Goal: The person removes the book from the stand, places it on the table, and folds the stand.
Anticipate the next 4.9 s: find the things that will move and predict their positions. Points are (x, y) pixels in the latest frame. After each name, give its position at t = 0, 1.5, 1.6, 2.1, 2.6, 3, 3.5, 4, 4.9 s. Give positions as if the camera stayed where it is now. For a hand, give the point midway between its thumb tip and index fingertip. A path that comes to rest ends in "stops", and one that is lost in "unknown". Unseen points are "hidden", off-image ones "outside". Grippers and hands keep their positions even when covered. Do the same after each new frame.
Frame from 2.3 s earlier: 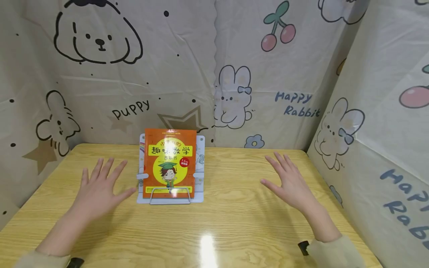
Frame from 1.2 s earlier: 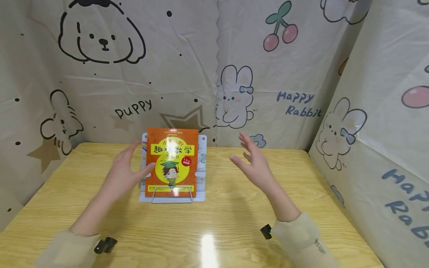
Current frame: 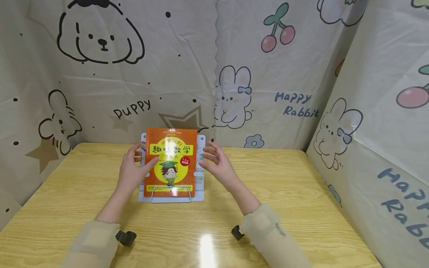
orange children's book: (171, 162) (171, 162) (171, 162) (171, 162) (171, 162) (171, 159) (172, 155) (172, 150) (174, 139)
left hand: (149, 149) (153, 153) (153, 153) (153, 153) (153, 152) (154, 150) (154, 147) (153, 141) (151, 131)
right hand: (204, 151) (193, 154) (192, 154) (195, 156) (195, 156) (195, 153) (196, 150) (197, 145) (199, 136)

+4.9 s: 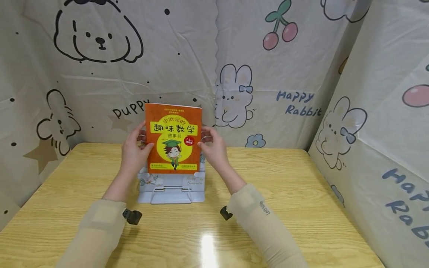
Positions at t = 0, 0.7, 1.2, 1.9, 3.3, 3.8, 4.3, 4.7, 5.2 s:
orange children's book: (174, 139) (175, 131) (181, 128) (200, 127) (250, 142) (259, 155) (264, 164) (265, 169) (264, 173)
left hand: (151, 131) (151, 124) (154, 121) (169, 122) (221, 139) (232, 151) (238, 159) (240, 164) (240, 168)
right hand: (200, 136) (204, 130) (210, 126) (231, 124) (278, 134) (284, 147) (286, 155) (286, 158) (284, 161)

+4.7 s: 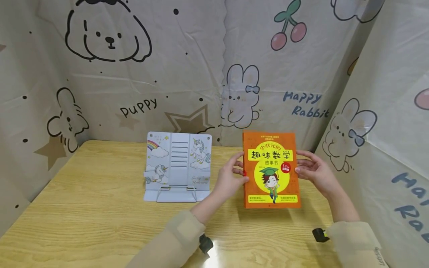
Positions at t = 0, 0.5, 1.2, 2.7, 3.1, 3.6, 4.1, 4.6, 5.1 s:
orange children's book: (271, 170) (270, 174) (269, 179) (270, 186) stops
left hand: (246, 164) (246, 168) (246, 173) (246, 181) (246, 181) (244, 179) (241, 176) (238, 172) (225, 167)
right hand: (293, 159) (290, 162) (285, 169) (286, 179) (286, 180) (286, 180) (286, 178) (280, 169) (270, 162)

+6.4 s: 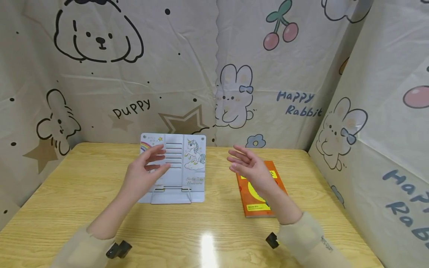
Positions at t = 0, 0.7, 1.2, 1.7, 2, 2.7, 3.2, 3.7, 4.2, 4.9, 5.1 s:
left hand: (168, 154) (147, 156) (142, 156) (143, 154) (145, 153) (144, 154) (144, 155) (145, 156) (146, 159) (150, 164) (151, 166)
right hand: (232, 155) (217, 161) (208, 163) (205, 160) (204, 158) (204, 157) (205, 156) (206, 152) (208, 151) stops

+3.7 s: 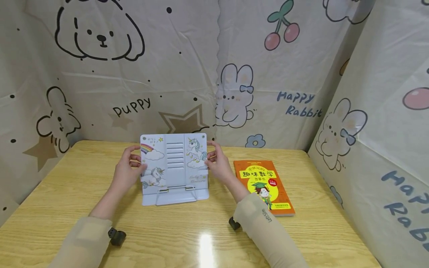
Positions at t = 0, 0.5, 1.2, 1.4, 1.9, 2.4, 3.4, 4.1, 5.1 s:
pale blue unicorn book stand: (175, 168) (176, 169) (179, 170) (179, 170) (182, 171) (184, 171) stops
left hand: (145, 155) (146, 158) (150, 163) (151, 164) (153, 166) (156, 169) (155, 158) stops
right hand: (206, 151) (207, 150) (209, 148) (209, 148) (210, 147) (210, 146) (208, 150) (202, 157) (200, 159)

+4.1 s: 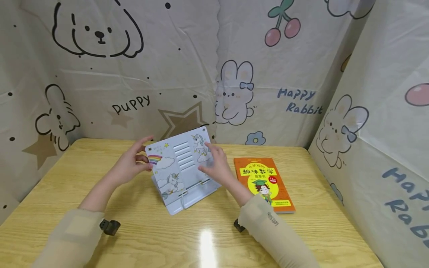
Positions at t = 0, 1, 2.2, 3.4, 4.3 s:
pale blue unicorn book stand: (184, 169) (185, 169) (185, 169) (189, 171) (194, 172)
left hand: (155, 151) (157, 153) (157, 156) (166, 164) (174, 168)

